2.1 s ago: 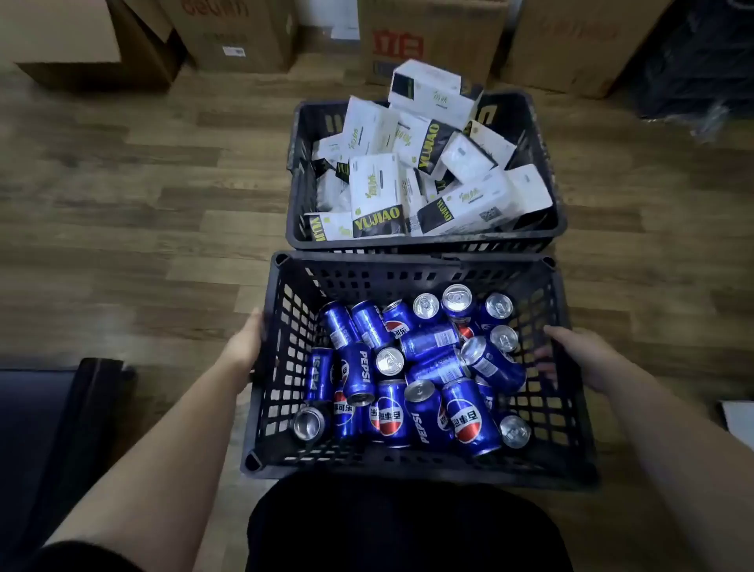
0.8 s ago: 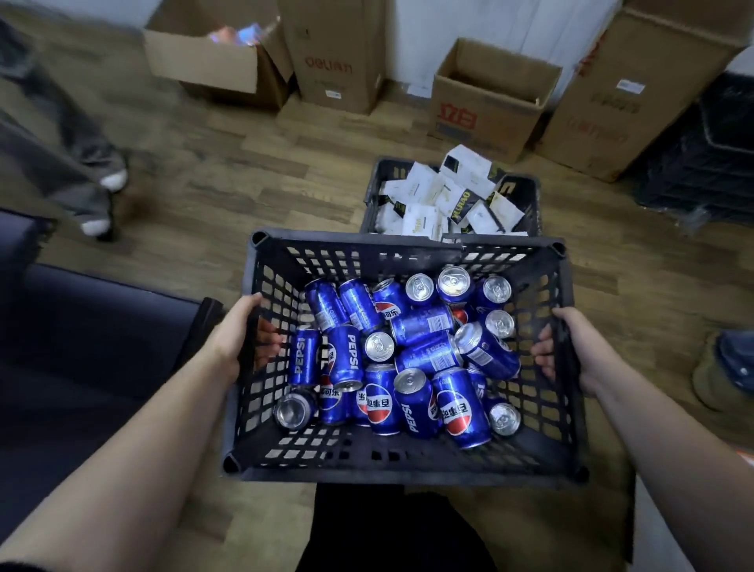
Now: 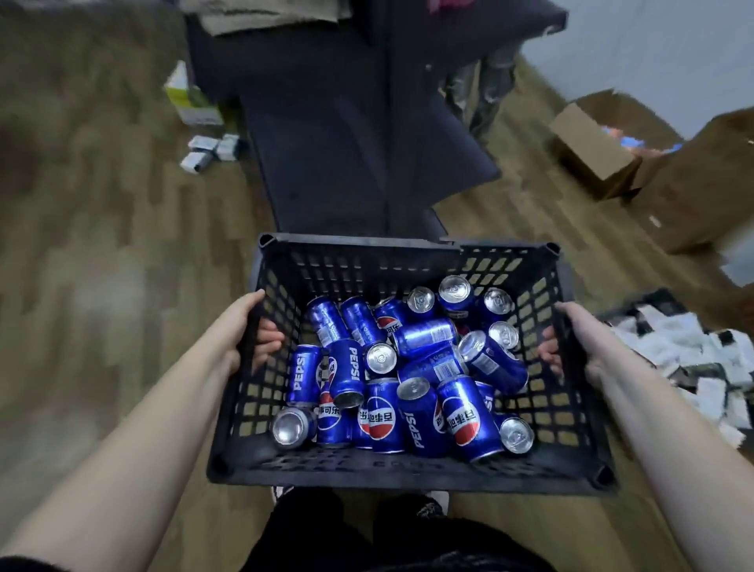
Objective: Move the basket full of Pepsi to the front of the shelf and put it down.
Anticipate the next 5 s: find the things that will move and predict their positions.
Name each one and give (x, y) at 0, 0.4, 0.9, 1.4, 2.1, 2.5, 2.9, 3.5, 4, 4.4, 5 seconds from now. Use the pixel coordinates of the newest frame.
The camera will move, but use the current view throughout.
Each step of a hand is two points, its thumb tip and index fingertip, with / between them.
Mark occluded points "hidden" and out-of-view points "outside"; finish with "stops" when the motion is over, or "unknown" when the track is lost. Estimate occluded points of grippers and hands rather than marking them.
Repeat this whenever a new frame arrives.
black plastic basket: (410, 363) (153, 347) outside outside outside outside outside outside outside outside outside
left hand: (265, 291)/(271, 329) outside outside outside outside outside outside outside outside outside outside
right hand: (557, 304)/(550, 336) (308, 247)/(304, 278) (111, 175)/(109, 193) (14, 96)/(15, 111) outside outside outside outside outside outside outside

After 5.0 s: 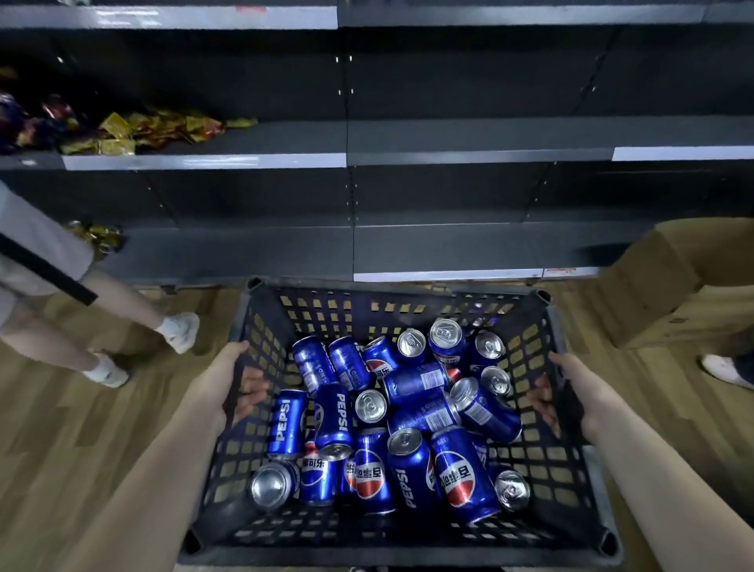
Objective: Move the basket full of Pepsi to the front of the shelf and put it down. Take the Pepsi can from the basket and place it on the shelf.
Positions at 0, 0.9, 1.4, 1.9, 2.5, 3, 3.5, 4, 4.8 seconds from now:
black plastic basket: (401, 422) (383, 273) (382, 309) (382, 315) stops
blue Pepsi can: (464, 474) (464, 474) (464, 474) (464, 474) (464, 474) (406, 333) (409, 321) (416, 242) outside
left hand: (250, 345)/(263, 378) (308, 246)/(316, 264) (323, 286)/(328, 300) (327, 294)/(332, 307) (346, 295)/(331, 290) (375, 320)/(375, 319) (380, 312)/(382, 309) (390, 246)/(392, 243) (425, 12)/(424, 6)
right hand: (547, 359)/(543, 388) (456, 250)/(451, 260) (440, 287)/(435, 298) (434, 294)/(431, 305) (429, 302)/(438, 294) (399, 344)/(416, 333) (406, 328)/(416, 320) (413, 249)/(428, 239) outside

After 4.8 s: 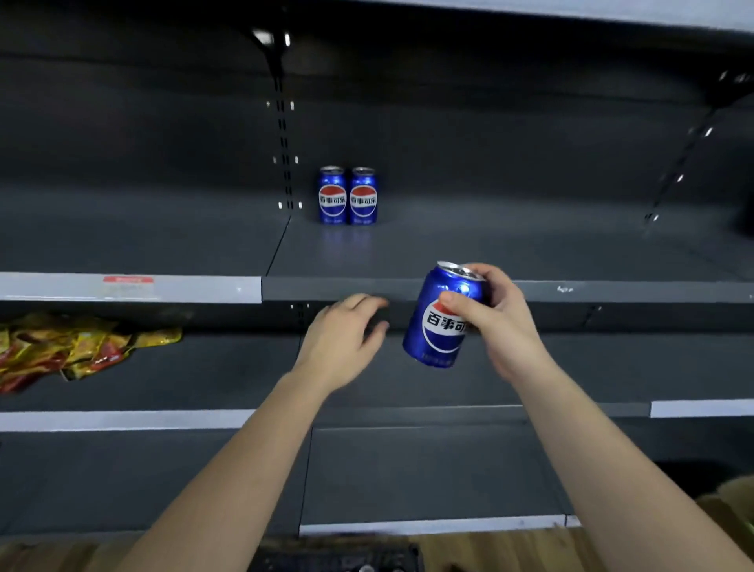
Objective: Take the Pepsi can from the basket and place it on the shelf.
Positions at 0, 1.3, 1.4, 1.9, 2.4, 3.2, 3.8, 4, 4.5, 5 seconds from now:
blue Pepsi can: (444, 314) (414, 214) (408, 210) (395, 198) (394, 196) (392, 202) stops
left hand: (381, 324)/(381, 305) (389, 260)/(384, 266) (389, 261)/(384, 267) (388, 263)/(383, 270) (387, 264)/(382, 272) (361, 347)/(356, 330) (303, 551)/(305, 511) outside outside outside
right hand: (438, 304)/(455, 277) (402, 236)/(423, 208) (399, 232)/(420, 204) (388, 222)/(406, 208) (389, 227)/(409, 203) (398, 316)/(396, 305) (387, 555)/(401, 531) outside outside outside

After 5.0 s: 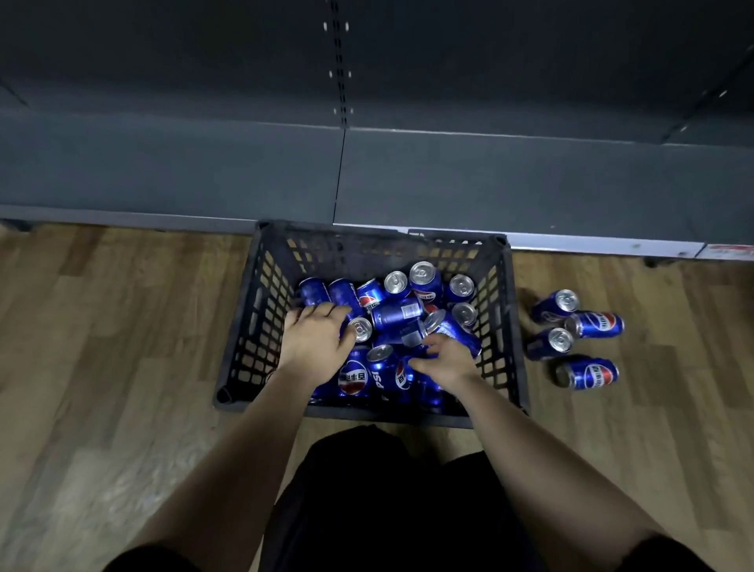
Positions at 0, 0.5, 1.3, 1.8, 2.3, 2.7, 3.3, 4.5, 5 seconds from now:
blue Pepsi can: (386, 368) (381, 372) (383, 374) (387, 367) (477, 135) hidden hidden hidden hidden
left hand: (352, 325)/(348, 305) (344, 331)/(341, 315) (346, 332)/(345, 318) (346, 325)/(347, 311) (366, 168)/(369, 149) unknown
right hand: (410, 363)/(421, 343) (381, 383)/(397, 354) (385, 393)/(400, 363) (383, 382)/(394, 359) (414, 268)/(444, 240) unknown

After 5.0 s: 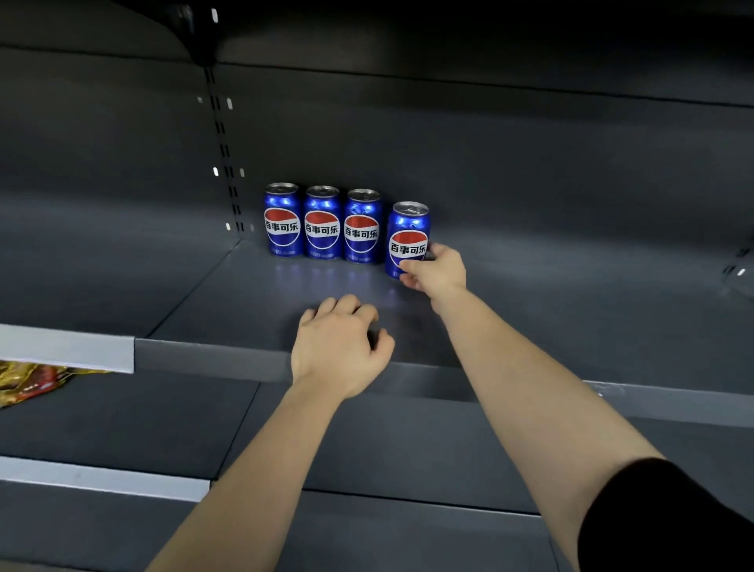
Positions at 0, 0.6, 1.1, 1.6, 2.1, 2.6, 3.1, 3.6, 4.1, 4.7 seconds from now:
left hand: (382, 326)/(374, 317) (380, 327)/(373, 315) (385, 329)/(377, 314) (267, 473)/(274, 432) outside outside outside outside outside outside
right hand: (400, 266)/(415, 250) (389, 265)/(407, 243) (394, 286)/(401, 271) (354, 417)/(353, 412) outside outside outside outside outside outside

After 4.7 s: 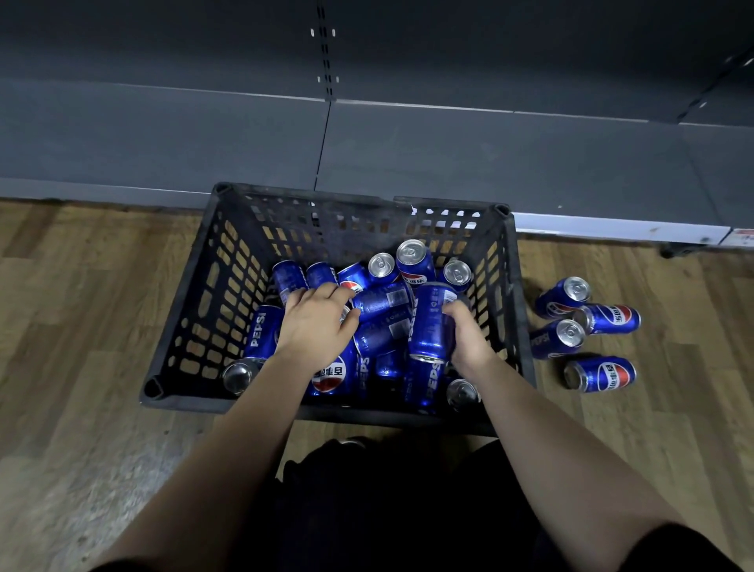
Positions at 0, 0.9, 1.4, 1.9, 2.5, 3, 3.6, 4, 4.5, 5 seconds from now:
blue Pepsi can: (432, 322) (416, 330) (506, 118) hidden hidden hidden hidden hidden hidden hidden
left hand: (353, 306)/(352, 287) (378, 344)/(394, 283) (444, 171)/(433, 72) unknown
right hand: (439, 305)/(428, 314) (425, 303)/(398, 324) (546, 54)/(477, 148) unknown

